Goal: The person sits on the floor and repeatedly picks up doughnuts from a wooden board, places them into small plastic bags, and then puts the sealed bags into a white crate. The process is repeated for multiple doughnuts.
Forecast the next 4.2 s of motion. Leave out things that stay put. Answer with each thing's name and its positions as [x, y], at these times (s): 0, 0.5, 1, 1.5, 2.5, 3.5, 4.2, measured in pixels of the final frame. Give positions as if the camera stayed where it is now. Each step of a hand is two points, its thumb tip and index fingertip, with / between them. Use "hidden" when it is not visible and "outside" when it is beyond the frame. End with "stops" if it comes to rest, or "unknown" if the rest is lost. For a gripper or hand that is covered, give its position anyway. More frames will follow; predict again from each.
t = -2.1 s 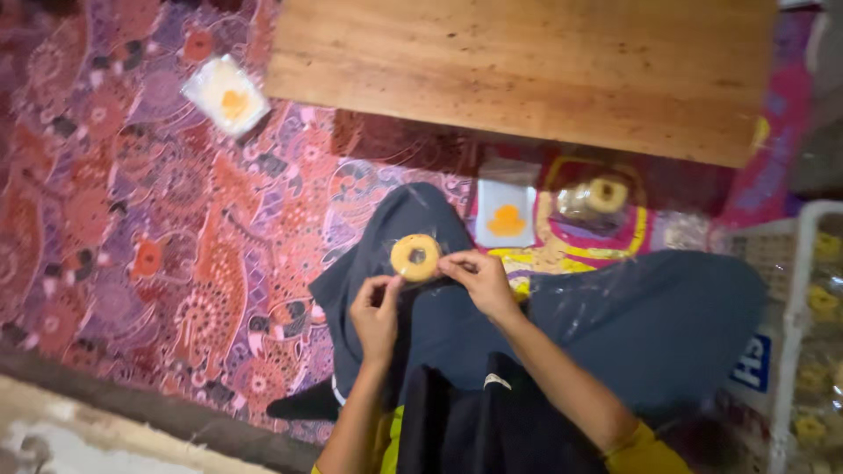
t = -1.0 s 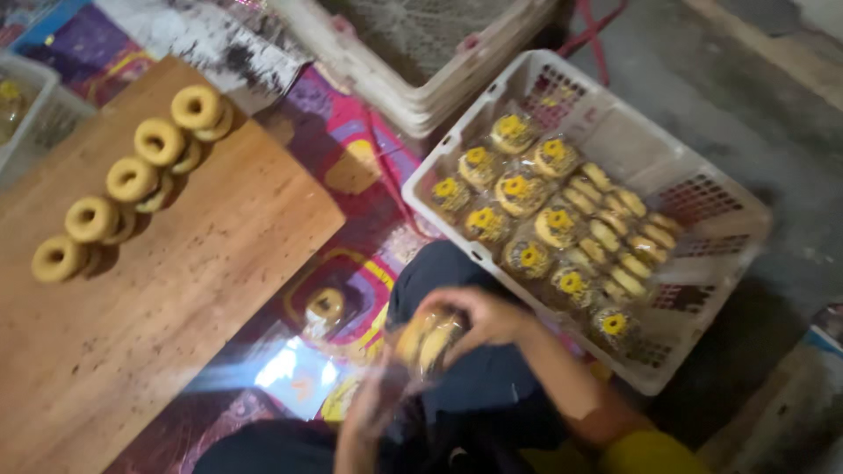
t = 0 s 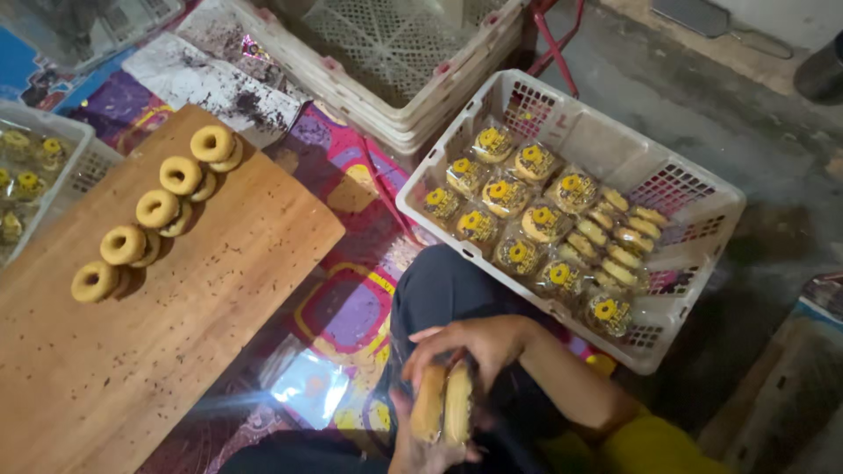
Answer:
bagged doughnut: [429, 402] [592, 243] hidden hidden hidden hidden hidden
bagged doughnut: [457, 402] [602, 250] hidden hidden hidden hidden hidden
sprinkled doughnut: [212, 142] [212, 142] [212, 142] [212, 142] [309, 297] [336, 427] outside
small printed plastic bag: [307, 384] [307, 384] [307, 384] [327, 390] [257, 407] [300, 421] outside
left hand: [397, 394]/[455, 373] [289, 428]/[313, 398] [327, 392]/[289, 389] [321, 392]/[275, 379] [248, 413]/[263, 382] [330, 427]/[318, 396] outside/[382, 466]
right hand: [481, 405]/[420, 370] [589, 234]/[591, 235] [378, 329]/[369, 318] [306, 392]/[311, 381] [326, 271]/[310, 282] [359, 423]/[336, 376] outside

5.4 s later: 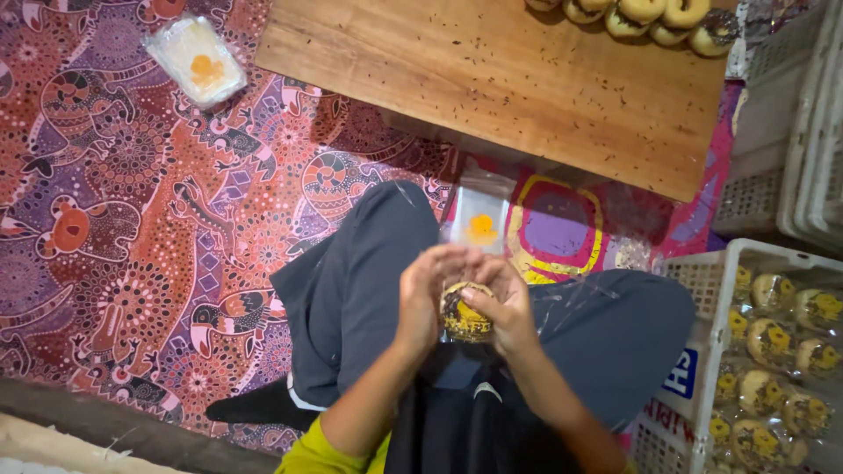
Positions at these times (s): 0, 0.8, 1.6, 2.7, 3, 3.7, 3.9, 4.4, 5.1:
sprinkled doughnut: [466, 311] [408, 266] [548, 221] stops
sprinkled doughnut: [714, 33] [714, 33] [714, 33] [589, 219] [546, 248] [488, 323] [502, 341] [447, 306] [389, 271]
small printed plastic bag: [466, 308] [408, 268] [547, 223] stops
small printed plastic bag: [481, 217] [481, 217] [483, 222] [490, 185] [530, 222] [487, 312] [499, 337] [445, 304] [389, 269]
left hand: [430, 250]/[464, 245] [393, 287]/[392, 280] [468, 228]/[461, 184] [469, 185]/[501, 180] [520, 225]/[519, 208] [464, 279]/[478, 272] [494, 306]/[504, 310] [482, 359]/[497, 352] [374, 294]/[373, 296]
right hand: [471, 296]/[481, 284] [431, 266]/[438, 260] [461, 210]/[466, 209] [573, 251]/[687, 194] [534, 288]/[636, 234] [517, 279]/[515, 264] [506, 329]/[508, 315] [479, 377]/[463, 328] [423, 275]/[418, 277]

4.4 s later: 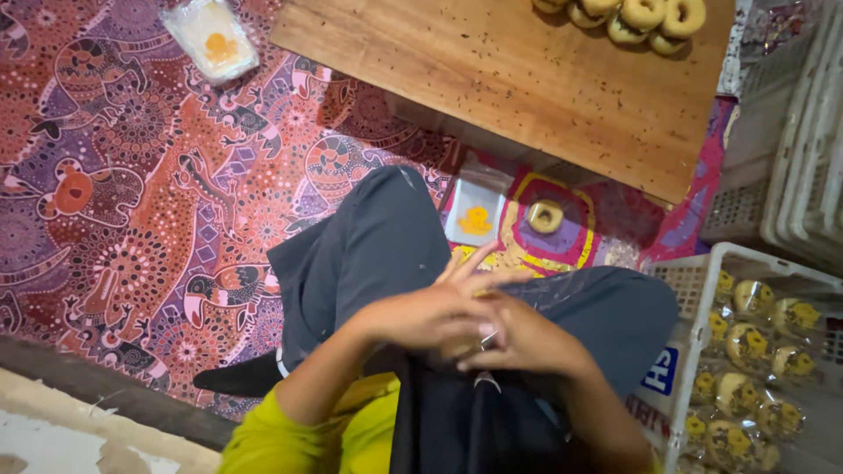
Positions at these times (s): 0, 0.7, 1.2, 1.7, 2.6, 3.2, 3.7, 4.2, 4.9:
sprinkled doughnut: [450, 288] [394, 253] [535, 222] [555, 219] stops
sprinkled doughnut: outside outside outside outside outside [527, 244] [518, 288] [472, 322] [431, 277]
small printed plastic bag: [448, 285] [393, 252] [534, 224] [554, 221] stops
small printed plastic bag: [476, 211] [476, 211] [476, 211] [477, 223] [454, 180] [523, 217] [517, 281] [477, 316] [432, 271]
left hand: [484, 331]/[499, 326] [378, 273]/[376, 274] [465, 260]/[459, 230] [462, 222]/[462, 178] [425, 158]/[450, 155] [536, 208]/[535, 185] [535, 283]/[537, 257] [472, 293]/[486, 299] [404, 269]/[408, 263]
right hand: [477, 356]/[464, 309] [426, 259]/[421, 261] [542, 225]/[554, 222] [463, 196]/[466, 194] [587, 7]/outside [560, 255]/[542, 230] [558, 267]/[552, 269] [568, 281]/[578, 271] [463, 268]/[454, 270]

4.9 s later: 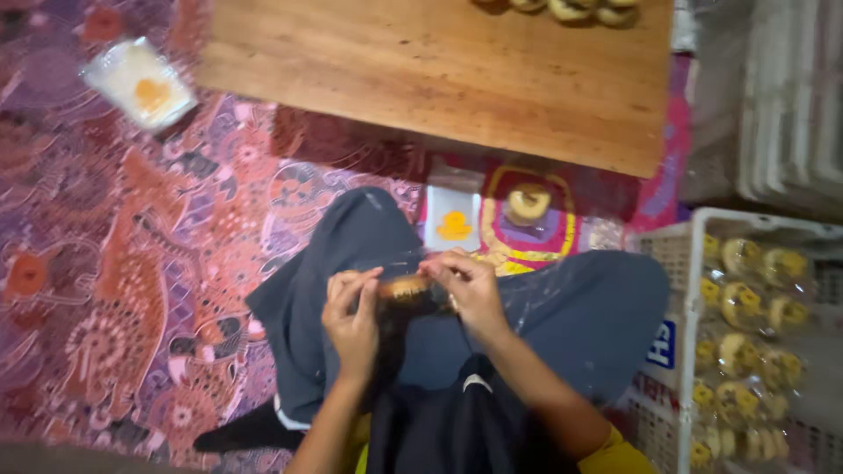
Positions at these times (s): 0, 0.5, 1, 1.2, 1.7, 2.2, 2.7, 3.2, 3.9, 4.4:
sprinkled doughnut: [404, 286] [414, 280] [536, 194] stops
sprinkled doughnut: outside outside outside outside outside [571, 22] [502, 249] [508, 280] [467, 354] [460, 332]
small printed plastic bag: [404, 279] [415, 281] [536, 197] stops
small printed plastic bag: [453, 216] [453, 216] [453, 216] [456, 218] [426, 190] [425, 185] [501, 213] [514, 287] [475, 357] [460, 323]
left hand: [372, 286]/[375, 278] [400, 298]/[391, 279] [445, 228]/[431, 181] [441, 230]/[429, 181] [403, 180]/[427, 177] [396, 167]/[425, 163] [508, 212]/[501, 190] [512, 278]/[478, 236] [474, 347]/[492, 347] [443, 277]/[454, 270]
right hand: [434, 271]/[426, 274] [435, 275]/[440, 262] [468, 195]/[465, 180] [434, 189]/[431, 180] [463, 218]/[463, 206] [583, 16]/outside [535, 246]/[509, 230] [538, 276]/[536, 267] [574, 327]/[556, 277] [485, 280]/[468, 279]

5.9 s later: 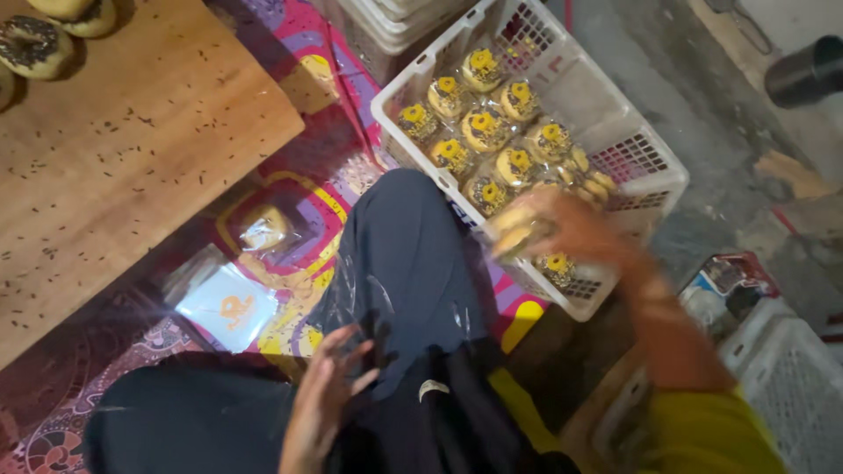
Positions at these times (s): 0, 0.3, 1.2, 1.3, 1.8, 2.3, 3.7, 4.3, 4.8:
sprinkled doughnut: [267, 238] [267, 238] [244, 276] [267, 286] [585, 177] hidden hidden hidden hidden
sprinkled doughnut: [266, 228] [266, 228] [237, 266] [262, 276] [582, 168] [557, 167] hidden hidden hidden
sprinkled doughnut: [522, 238] [590, 239] [549, 226] [549, 226] [549, 226] hidden hidden hidden hidden
sprinkled doughnut: [514, 221] [583, 231] hidden hidden hidden hidden hidden hidden hidden
sprinkled doughnut: outside outside outside outside outside outside outside [205, 365] [271, 406]
small printed plastic bag: [267, 241] [267, 241] [244, 279] [267, 288] [584, 177] hidden hidden hidden hidden
small printed plastic bag: [266, 230] [266, 230] [238, 269] [263, 278] [582, 168] [557, 167] hidden hidden hidden
small printed plastic bag: [522, 238] [590, 239] [549, 226] [549, 226] [549, 226] hidden hidden hidden hidden
small printed plastic bag: [514, 221] [583, 231] hidden hidden hidden hidden hidden hidden hidden
small printed plastic bag: [228, 303] [228, 303] [228, 303] [228, 303] [228, 303] [228, 303] [125, 395] [177, 361] [276, 400]
left hand: [327, 360]/[347, 331] [280, 385]/[299, 359] [251, 269]/[263, 259] [270, 281]/[288, 272] [271, 361]/[294, 340] [232, 330]/[185, 312] [101, 404]/[126, 359] [191, 345]/[174, 326] [256, 378]/[223, 363]
right hand: [523, 258]/[507, 224] [580, 240]/[582, 225] [306, 262]/[284, 235] [342, 279]/[303, 259] [580, 167]/[568, 151] [298, 254]/[274, 241] [34, 177]/outside [261, 365]/[212, 272] [274, 354]/[261, 351]

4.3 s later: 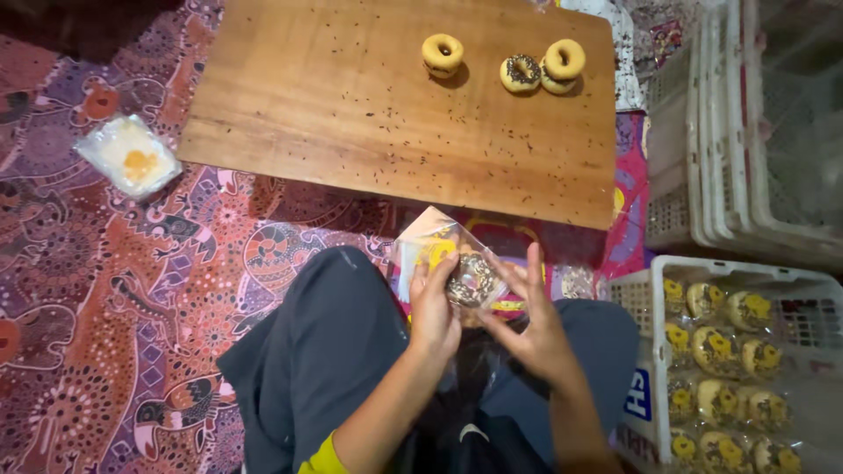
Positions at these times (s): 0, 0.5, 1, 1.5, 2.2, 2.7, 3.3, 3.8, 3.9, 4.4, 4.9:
sprinkled doughnut: [470, 280] [477, 336] [470, 403] [433, 412] [337, 309] [488, 258] stops
sprinkled doughnut: [564, 59] [564, 59] [564, 59] [564, 59] [564, 59] [564, 59] [564, 59] [564, 59] [568, 59] [548, 165] [468, 314]
sprinkled doughnut: [558, 82] [558, 82] [558, 82] [558, 82] [558, 82] [558, 82] [558, 82] [556, 79] [558, 77] [538, 182] [531, 177]
small printed plastic bag: [453, 262] [478, 344] [477, 398] [429, 404] [335, 309] [488, 260] stops
small printed plastic bag: [423, 265] [423, 265] [423, 265] [423, 265] [423, 265] [423, 265] [421, 262] [365, 244] [366, 251] [385, 236] [441, 256]
left hand: [454, 260]/[446, 240] [467, 317]/[459, 288] [464, 385]/[470, 368] [399, 350]/[438, 332] [322, 333]/[318, 330] [409, 277]/[397, 240] [408, 269]/[377, 227] [343, 235]/[365, 229] [340, 238]/[364, 233] [362, 237]/[390, 229] [421, 244]/[445, 236]
right hand: [478, 312]/[535, 240] [494, 315]/[487, 305] [519, 346]/[526, 337] [424, 398]/[424, 384] [370, 309]/[372, 310] [482, 252]/[496, 246] [415, 255]/[415, 248] [545, 98]/[607, 50] [547, 95]/[612, 43] [527, 203]/[587, 141] [505, 305]/[474, 291]

